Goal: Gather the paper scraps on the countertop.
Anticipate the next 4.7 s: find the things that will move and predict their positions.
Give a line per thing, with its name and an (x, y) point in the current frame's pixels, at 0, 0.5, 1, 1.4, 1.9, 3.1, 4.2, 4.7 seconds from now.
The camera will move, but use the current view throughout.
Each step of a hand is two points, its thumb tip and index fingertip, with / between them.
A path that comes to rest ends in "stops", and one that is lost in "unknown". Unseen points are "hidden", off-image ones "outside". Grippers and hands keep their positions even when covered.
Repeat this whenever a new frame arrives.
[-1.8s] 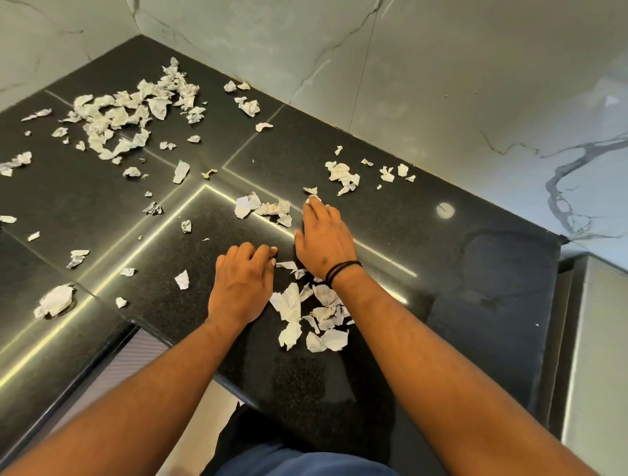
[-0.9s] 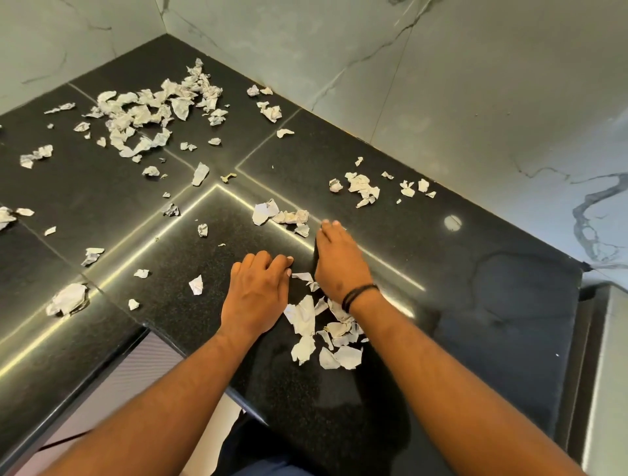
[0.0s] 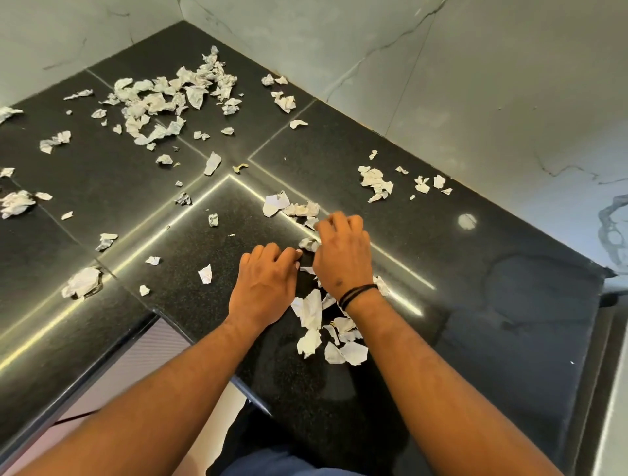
flat white paper scrap: (276, 203) (276, 203) (276, 203) (283, 215) (318, 257) (318, 257) hidden hidden
crumpled beige paper scrap: (302, 209) (302, 209) (311, 247) hidden hidden hidden hidden hidden
bunch of torn white paper: (376, 183) (376, 183) (376, 183) (376, 183) (374, 180) (340, 244) hidden hidden
left hand: (292, 262)/(288, 260) (291, 262)/(288, 261) (291, 261)/(288, 261) (289, 262)/(285, 264) (291, 266)/(288, 252) (291, 265)/(289, 253) (282, 218)/(280, 220) (283, 217)/(279, 222)
right hand: (330, 247)/(321, 235) (328, 236)/(319, 228) (323, 252)/(316, 234) (292, 226)/(282, 222) (357, 209)/(363, 204) (347, 198)/(360, 178) (339, 178)/(351, 168) (339, 175)/(359, 155)

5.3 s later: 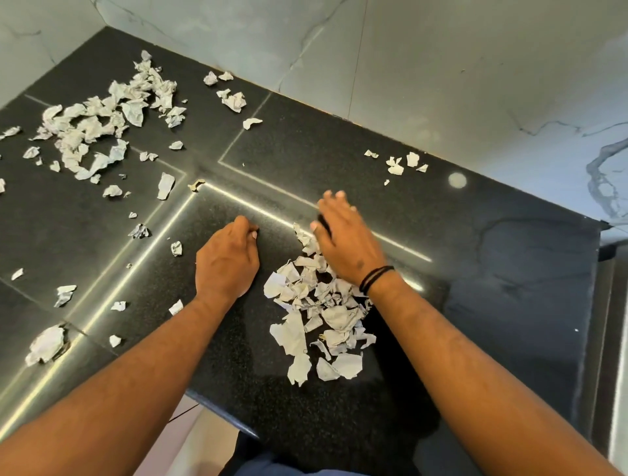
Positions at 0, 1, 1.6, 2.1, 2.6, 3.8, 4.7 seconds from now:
small squarish paper scrap: (413, 159) (413, 159) (413, 159) (396, 161) (322, 218) hidden hidden
left hand: (249, 233)/(245, 239) (251, 232)/(248, 237) (250, 232)/(246, 238) (250, 232)/(247, 237) (250, 233)/(248, 237) (111, 280)/(116, 278) (80, 345)/(71, 360)
right hand: (315, 222)/(321, 200) (303, 232)/(309, 222) (313, 223)/(323, 205) (383, 175)/(397, 161) (328, 199)/(341, 179) (199, 316)/(202, 293) (197, 295)/(194, 275)

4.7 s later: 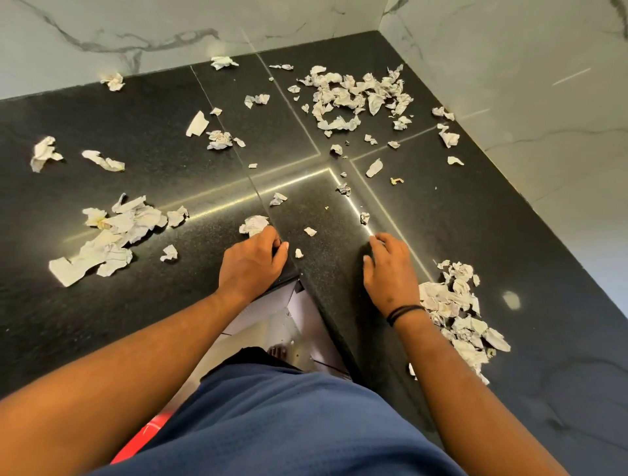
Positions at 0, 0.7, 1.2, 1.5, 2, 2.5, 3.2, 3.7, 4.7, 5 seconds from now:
left hand: (283, 242)/(272, 248) (281, 239)/(272, 247) (281, 238)/(272, 246) (280, 238)/(271, 244) (280, 238)/(272, 245) (279, 238)/(271, 243) (277, 238)/(270, 238) (276, 240)/(272, 239) (276, 239)/(271, 239) (276, 242)/(269, 231)
right hand: (369, 260)/(373, 245) (352, 239)/(360, 208) (319, 277)/(324, 242) (316, 280)/(316, 251) (296, 253)/(299, 222) (322, 247)/(332, 207) (294, 231)/(287, 194) (351, 249)/(360, 230) (307, 210)/(303, 197) (268, 221)/(256, 224)

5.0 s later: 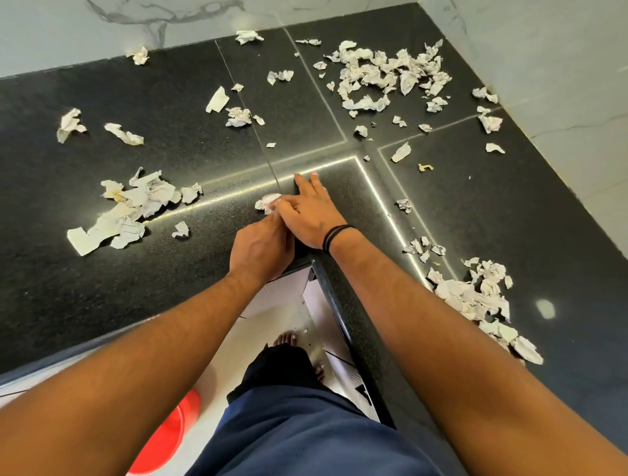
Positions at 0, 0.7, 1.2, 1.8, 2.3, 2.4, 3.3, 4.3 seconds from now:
large crumpled paper wad: (268, 203) (378, 206) (439, 199) stops
left hand: (289, 226)/(283, 213) (288, 223)/(282, 225) (286, 226)/(283, 229) (339, 144)/(329, 142) stops
right hand: (281, 202)/(270, 206) (317, 217)/(330, 187) (369, 229)/(394, 211) (370, 232)/(393, 214) (401, 178)/(422, 169) (406, 193)/(422, 185) (371, 173)/(377, 159) (370, 154)/(371, 156)

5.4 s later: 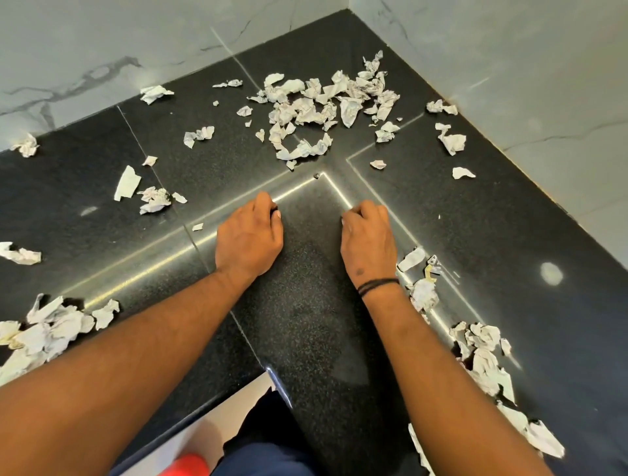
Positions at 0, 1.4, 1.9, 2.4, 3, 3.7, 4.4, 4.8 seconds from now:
crumpled white paper wad: (453, 143) (453, 143) (453, 143) (453, 143) (453, 143) (453, 143) (380, 221) (369, 259)
right hand: (352, 223)/(353, 233) (348, 201)/(367, 179) (396, 196)/(423, 166) (386, 255)/(391, 231) (372, 162)/(376, 137) (402, 177)/(422, 148) (369, 216)/(380, 212) (394, 149)/(439, 124)

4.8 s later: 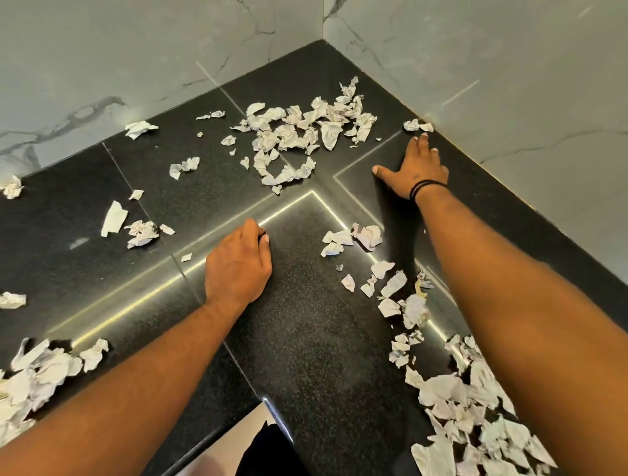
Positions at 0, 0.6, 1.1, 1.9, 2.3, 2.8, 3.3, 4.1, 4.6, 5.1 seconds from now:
long crumpled paper strip: (290, 174) (290, 174) (290, 174) (290, 174) (304, 202) hidden hidden hidden hidden hidden
right hand: (375, 168)/(416, 142) (375, 234)/(373, 228) (389, 146)/(408, 127) (323, 199)/(328, 178) (311, 210)/(319, 201) (289, 194)/(295, 175) (323, 252)/(326, 242) (295, 239)/(296, 216) (298, 182)/(311, 151) (313, 234)/(321, 219)

